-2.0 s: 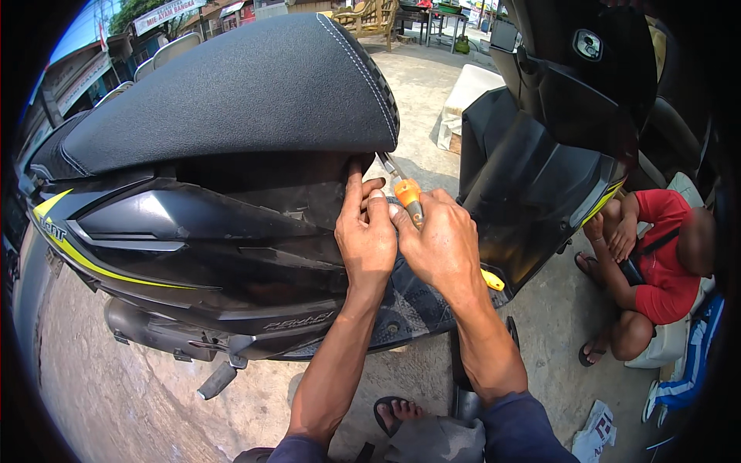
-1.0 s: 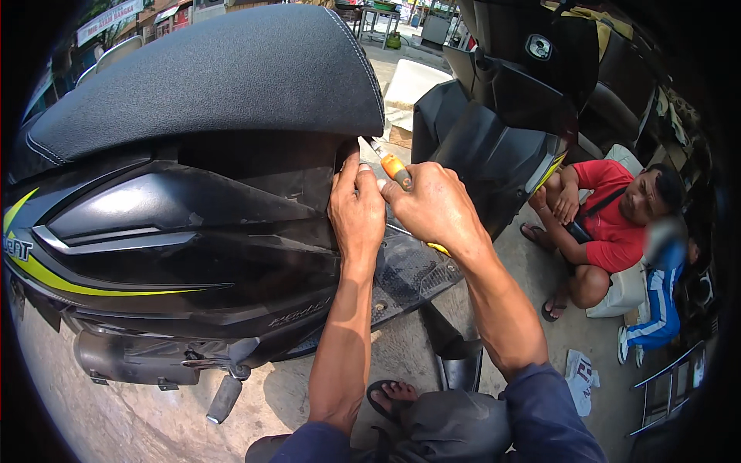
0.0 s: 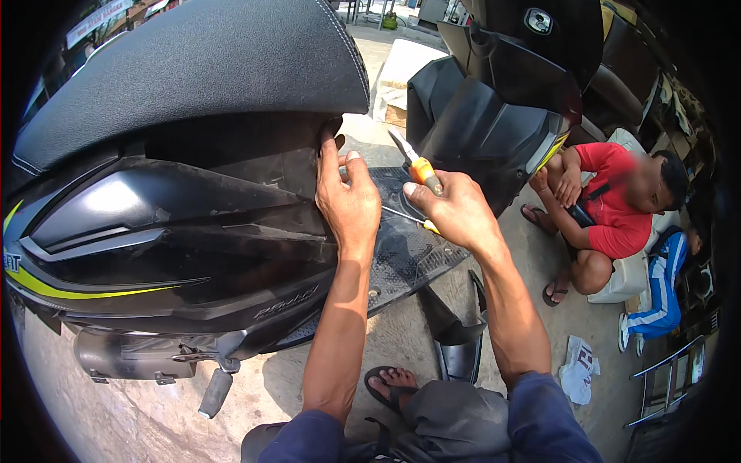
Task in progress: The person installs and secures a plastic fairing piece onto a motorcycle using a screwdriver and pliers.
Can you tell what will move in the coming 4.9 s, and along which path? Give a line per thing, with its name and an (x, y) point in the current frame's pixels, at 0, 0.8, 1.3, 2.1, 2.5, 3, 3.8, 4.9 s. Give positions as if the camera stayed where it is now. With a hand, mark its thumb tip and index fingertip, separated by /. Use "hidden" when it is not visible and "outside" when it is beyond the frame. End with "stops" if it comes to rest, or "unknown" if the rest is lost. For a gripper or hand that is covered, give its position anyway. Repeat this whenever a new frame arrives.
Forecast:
orange-handled pliers: (423, 170) (381, 150) (381, 146) (389, 155) (389, 157) (389, 144) (380, 137) (387, 125)
left hand: (353, 154)/(333, 130) (349, 153)/(339, 129) (346, 158)/(339, 135) (351, 162)/(345, 133) (356, 152)/(359, 140) (355, 168)/(343, 124) (365, 160)/(354, 120) (382, 158)/(356, 119)
right hand: (412, 190)/(423, 190) (372, 169)/(393, 170) (374, 166)/(396, 168) (396, 136)/(405, 163) (395, 139)/(394, 166) (383, 170)/(411, 178) (361, 159)/(407, 170) (372, 148)/(415, 159)

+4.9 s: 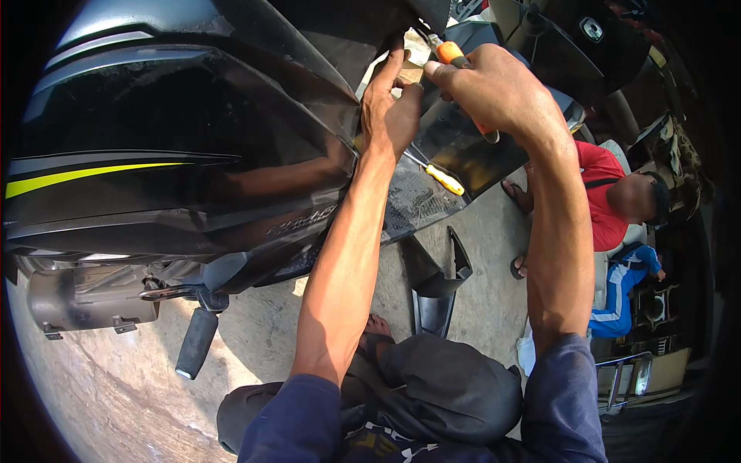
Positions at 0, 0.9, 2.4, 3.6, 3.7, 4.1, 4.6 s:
orange-handled pliers: (449, 54) (442, 60) (454, 68) (444, 74) (444, 71) (430, 77) (430, 87)
left hand: (419, 86)/(400, 43) (415, 79)/(406, 48) (417, 73)/(405, 46) (402, 70)/(392, 37) (400, 69)/(390, 38) (397, 67)/(385, 36) (408, 72)/(376, 45)
right hand: (432, 70)/(462, 95) (429, 82)/(451, 96) (450, 85)/(459, 77) (438, 90)/(447, 81) (436, 87)/(446, 82) (418, 86)/(424, 88) (423, 103)/(431, 88)

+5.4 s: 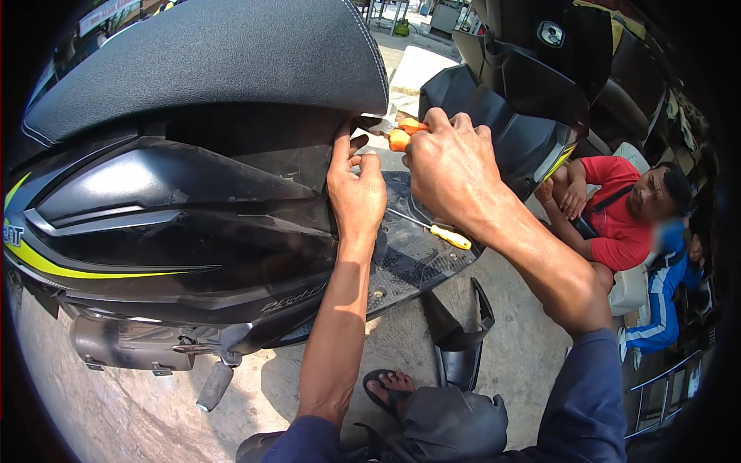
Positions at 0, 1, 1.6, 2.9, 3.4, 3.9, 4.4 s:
orange-handled pliers: (401, 134) (397, 139) (393, 139) (392, 146) (397, 175) (374, 164) (368, 165)
left hand: (373, 153)/(353, 117) (371, 158)/(359, 125) (372, 158)/(354, 125) (375, 165)/(345, 125) (363, 207)/(350, 176) (353, 215)/(354, 201) (366, 242)/(373, 231)
right hand: (425, 171)/(429, 153) (408, 162)/(426, 159) (393, 164)/(422, 162) (381, 165)/(404, 184) (381, 194)/(396, 191) (352, 181)/(361, 182) (343, 179)/(341, 182)

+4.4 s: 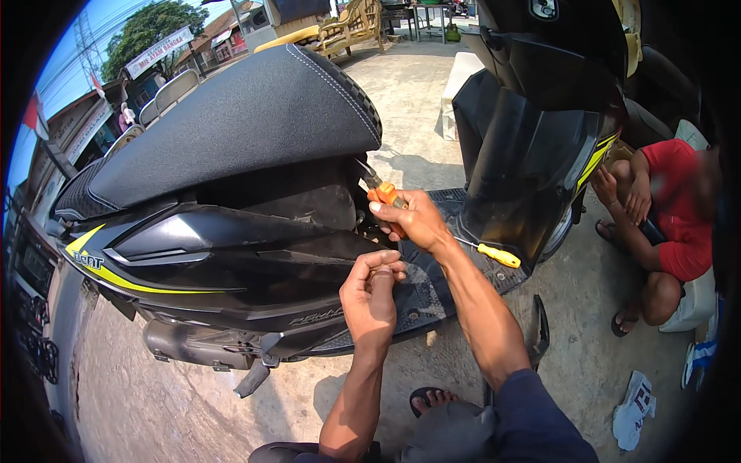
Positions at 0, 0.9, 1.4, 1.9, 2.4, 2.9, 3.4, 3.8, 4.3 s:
orange-handled pliers: (386, 193) (491, 385) (513, 434) hidden hidden hidden hidden hidden hidden
black plastic fairing piece: (535, 347) (535, 347) (538, 363) (606, 462) (490, 225) (395, 206) (346, 199) (338, 206) (334, 203)
left hand: (386, 265)/(395, 255) (497, 366)/(502, 360) (488, 352)/(492, 341) (512, 361)/(520, 340) (444, 292)/(475, 260) (385, 244)/(385, 229) (342, 214)/(348, 216) (326, 230)/(305, 219) (336, 238)/(299, 192)
right hand: (372, 206)/(375, 208) (502, 425)/(508, 416) (524, 376)/(526, 359) (607, 413)/(622, 392) (529, 159)/(521, 113) (404, 145)/(389, 134) (354, 135)/(347, 132) (375, 131)/(355, 135) (375, 125)/(353, 126)

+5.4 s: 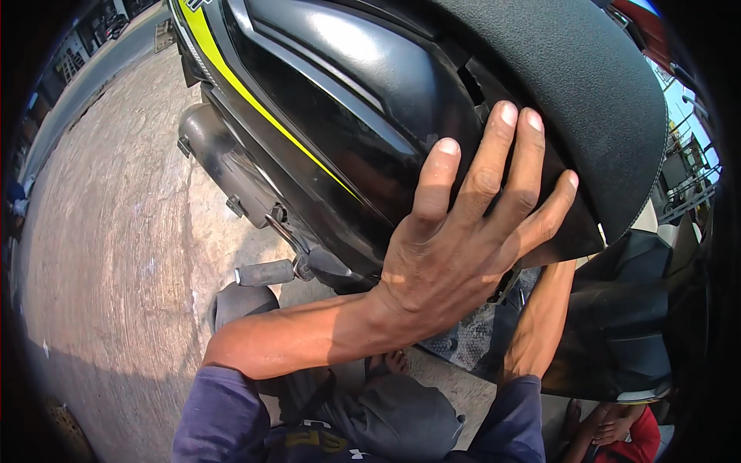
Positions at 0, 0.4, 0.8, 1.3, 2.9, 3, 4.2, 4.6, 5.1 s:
black plastic fairing piece: (558, 229) (557, 233) (552, 232) (506, 214) (503, 233) (508, 237) (485, 209) (481, 208) (463, 213)
black motorcycle seat: (567, 87) (567, 87) (567, 87) (567, 87) (567, 87) (567, 87) (567, 87) (567, 87) (527, 14)
left hand: (521, 218)/(553, 172) (510, 220)/(546, 162) (533, 227)/(544, 161) (485, 202)/(494, 129) (485, 261)/(515, 248) (487, 261)/(515, 249) (484, 279)/(497, 259) (455, 247)/(491, 221) outside
right hand: (583, 248)/(570, 230) (554, 174)/(545, 167) (545, 163)/(536, 158) (523, 199)/(518, 189) (518, 244)/(523, 224) (516, 238)/(520, 220) (510, 214)/(495, 210) (511, 219)/(494, 214) (522, 193)/(517, 182)

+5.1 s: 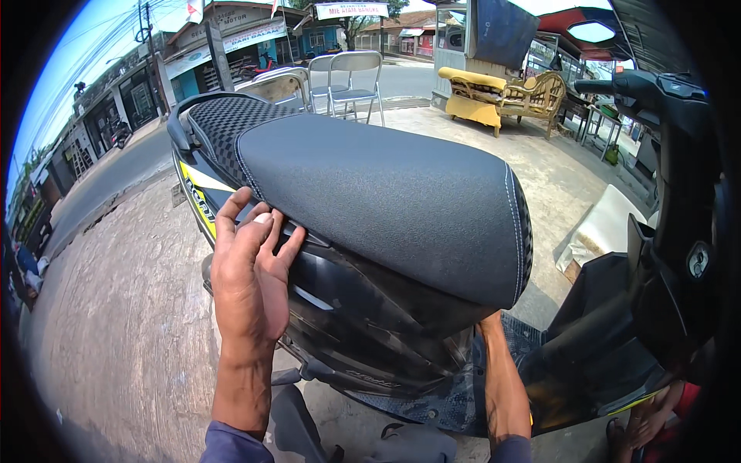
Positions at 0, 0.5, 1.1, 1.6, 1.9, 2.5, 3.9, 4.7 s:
black plastic fairing piece: (428, 313) (447, 268) (447, 268) (447, 268) (447, 268) (447, 268) (415, 370) (416, 356)
black motorcycle seat: (376, 197) (459, 7) (656, 165) (639, 230) stops
left hand: (262, 222)/(250, 195) (433, 94)/(413, 91) (350, 157)/(359, 145) (376, 208)/(403, 201) (370, 197)/(400, 201) (400, 195)/(417, 210) (464, 315)/(461, 333) (466, 317)/(459, 332)
right hand: (476, 279)/(472, 271) (544, 330)/(609, 282) (601, 325)/(610, 356) (458, 229)/(468, 230) (447, 245)/(455, 242) (451, 324)/(449, 319) (481, 334)/(470, 346) (476, 341)/(468, 341)

